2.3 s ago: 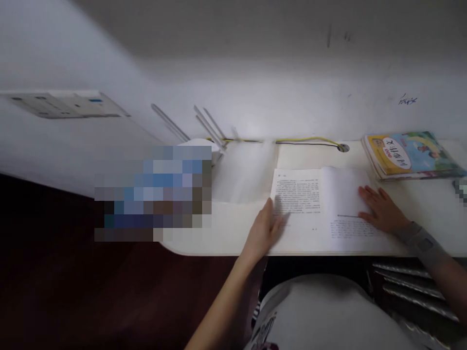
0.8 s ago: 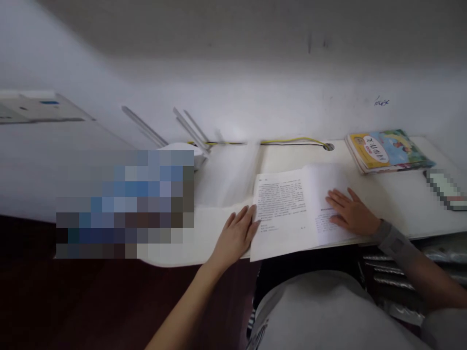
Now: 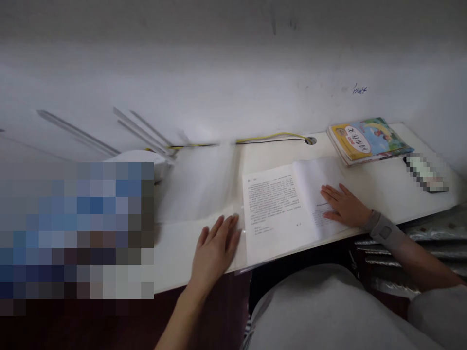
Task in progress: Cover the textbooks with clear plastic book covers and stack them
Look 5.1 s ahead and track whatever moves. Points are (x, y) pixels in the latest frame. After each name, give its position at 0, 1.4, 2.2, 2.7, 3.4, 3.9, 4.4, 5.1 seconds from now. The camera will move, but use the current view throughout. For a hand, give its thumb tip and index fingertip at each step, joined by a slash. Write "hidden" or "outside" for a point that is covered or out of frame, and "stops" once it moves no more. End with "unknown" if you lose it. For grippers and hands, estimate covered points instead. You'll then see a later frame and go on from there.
green illustrated textbook: (301, 208) (301, 205) (318, 198) (335, 186) (330, 200) (331, 199) (329, 197) (317, 200)
clear plastic book cover: (301, 210) (299, 207) (285, 210) (286, 209) (286, 211) (287, 211) (282, 209) (266, 209)
right hand: (325, 215)/(319, 194) (312, 227)/(308, 209) (358, 189)/(341, 177) (369, 195)/(364, 184) (358, 201)/(356, 191) (360, 199)/(355, 187) (309, 218)/(297, 203) (285, 230)/(271, 225)

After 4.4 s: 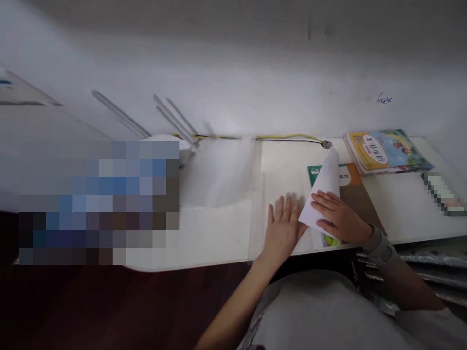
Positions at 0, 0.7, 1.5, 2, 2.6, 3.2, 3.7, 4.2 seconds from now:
green illustrated textbook: (341, 204) (328, 205) stops
clear plastic book cover: (292, 209) (275, 207) (272, 203) (269, 205) (269, 206) (270, 209) (269, 210) (267, 212)
left hand: (306, 224)/(299, 202) (287, 224)/(281, 203) (287, 222)/(281, 203) (285, 223)/(284, 205) (284, 224)/(287, 210) (284, 241)/(293, 223) (282, 248)/(291, 225) (281, 244)/(290, 220)
right hand: (319, 222)/(309, 205) (293, 230)/(281, 223) (294, 181)/(297, 169) (289, 182)/(290, 170) (311, 257)/(303, 240) (310, 250)/(302, 237) (306, 251)/(300, 245) (296, 251)/(293, 247)

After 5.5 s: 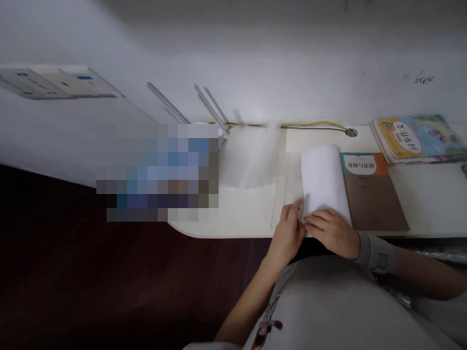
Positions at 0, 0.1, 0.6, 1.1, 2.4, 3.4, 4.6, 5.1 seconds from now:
green illustrated textbook: (349, 192) (349, 192) (346, 193) (345, 193) (342, 193) (339, 193) (345, 199) (358, 189)
clear plastic book cover: (293, 191) (293, 191) (289, 188) (289, 188) (289, 188) (289, 188) (283, 202) (357, 187)
left hand: (298, 224)/(303, 201) (299, 224)/(303, 201) (338, 236)/(335, 207) (326, 223)/(337, 207) (336, 208)/(334, 185) (342, 210)/(334, 187) (275, 205)/(270, 213) (312, 186)/(298, 167)
right hand: (309, 230)/(304, 230) (310, 229)/(302, 231) (325, 168)/(327, 153) (324, 171)/(324, 153) (323, 170)/(322, 155) (328, 166)/(323, 157) (324, 247)/(329, 209) (372, 215)/(364, 207)

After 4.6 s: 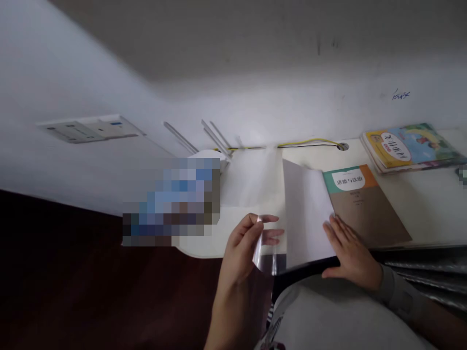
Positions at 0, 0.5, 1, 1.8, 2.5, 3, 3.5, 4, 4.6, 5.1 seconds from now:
green illustrated textbook: (336, 211) (348, 200) (345, 201) (339, 202) (333, 194) (330, 197) (330, 199) (331, 200) (330, 198) (328, 197)
clear plastic book cover: (274, 219) (348, 198) (345, 197) (339, 199) (333, 192) (329, 195) stops
left hand: (265, 222)/(262, 230) (303, 201)/(289, 184) (306, 188)/(304, 191) (304, 186)/(299, 173) unknown
right hand: (322, 263)/(324, 222) (366, 226)/(359, 218) (375, 200)/(392, 181) (371, 189)/(374, 175) (359, 169)/(358, 162) (357, 167)/(355, 163) (357, 169)/(351, 163) (357, 168)/(351, 161) (357, 167)/(350, 159) (381, 172)/(376, 163)

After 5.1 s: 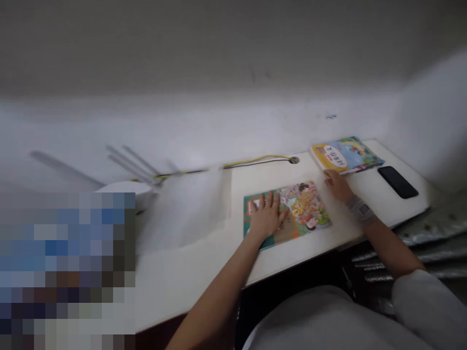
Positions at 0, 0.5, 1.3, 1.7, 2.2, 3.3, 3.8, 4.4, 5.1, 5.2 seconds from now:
green illustrated textbook: (287, 214) (284, 215) (283, 211) (282, 203) (286, 216) (288, 217) (287, 216) (285, 216) stops
clear plastic book cover: (287, 214) (284, 215) (283, 211) (282, 203) (286, 216) (288, 217) (287, 216) (285, 216) stops
left hand: (287, 210)/(280, 196) (283, 209)/(278, 198) (287, 225)/(283, 205) (264, 200)/(256, 192) (246, 201)/(242, 203) (243, 198)/(243, 193) (242, 202)/(244, 206) (249, 200)/(247, 197) (239, 195)/(238, 205) (239, 195)/(238, 205)
right hand: (330, 181)/(325, 174) (389, 189)/(396, 186) (298, 223)/(290, 205) (290, 188)/(289, 181) (306, 184)/(307, 183) (308, 181)/(307, 183) (306, 186)/(307, 186) (292, 190)/(289, 186) (297, 183)/(302, 184) (301, 182)/(304, 181)

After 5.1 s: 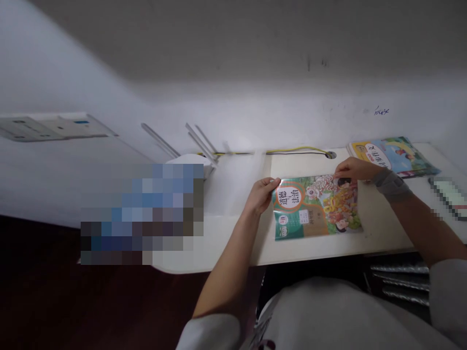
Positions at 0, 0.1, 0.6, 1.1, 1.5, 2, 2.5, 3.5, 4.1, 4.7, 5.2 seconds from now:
green illustrated textbook: (317, 206) (318, 205) (317, 206) (317, 206) (317, 208) (318, 208) (316, 209) (314, 195) (387, 152) stops
clear plastic book cover: (317, 206) (318, 205) (317, 206) (317, 206) (317, 208) (318, 208) (316, 209) (314, 195) (387, 152) stops
left hand: (282, 180)/(278, 189) (281, 180)/(278, 189) (316, 177)/(314, 178) (303, 175)/(296, 183) (294, 181)/(286, 179) (307, 194)/(303, 183) (299, 180)/(292, 184) (281, 199)/(284, 195) (369, 150)/(367, 152) (349, 163)/(347, 156) (221, 202)/(209, 201)
right hand: (336, 178)/(339, 180) (340, 178)/(341, 176) (346, 175)/(353, 181) (345, 170)/(350, 182) (341, 178)/(345, 181) (328, 192)/(326, 180) (334, 191)/(334, 179) (365, 197)/(358, 188) (370, 204)/(363, 197) (370, 205)/(363, 198) (374, 191)/(372, 192)

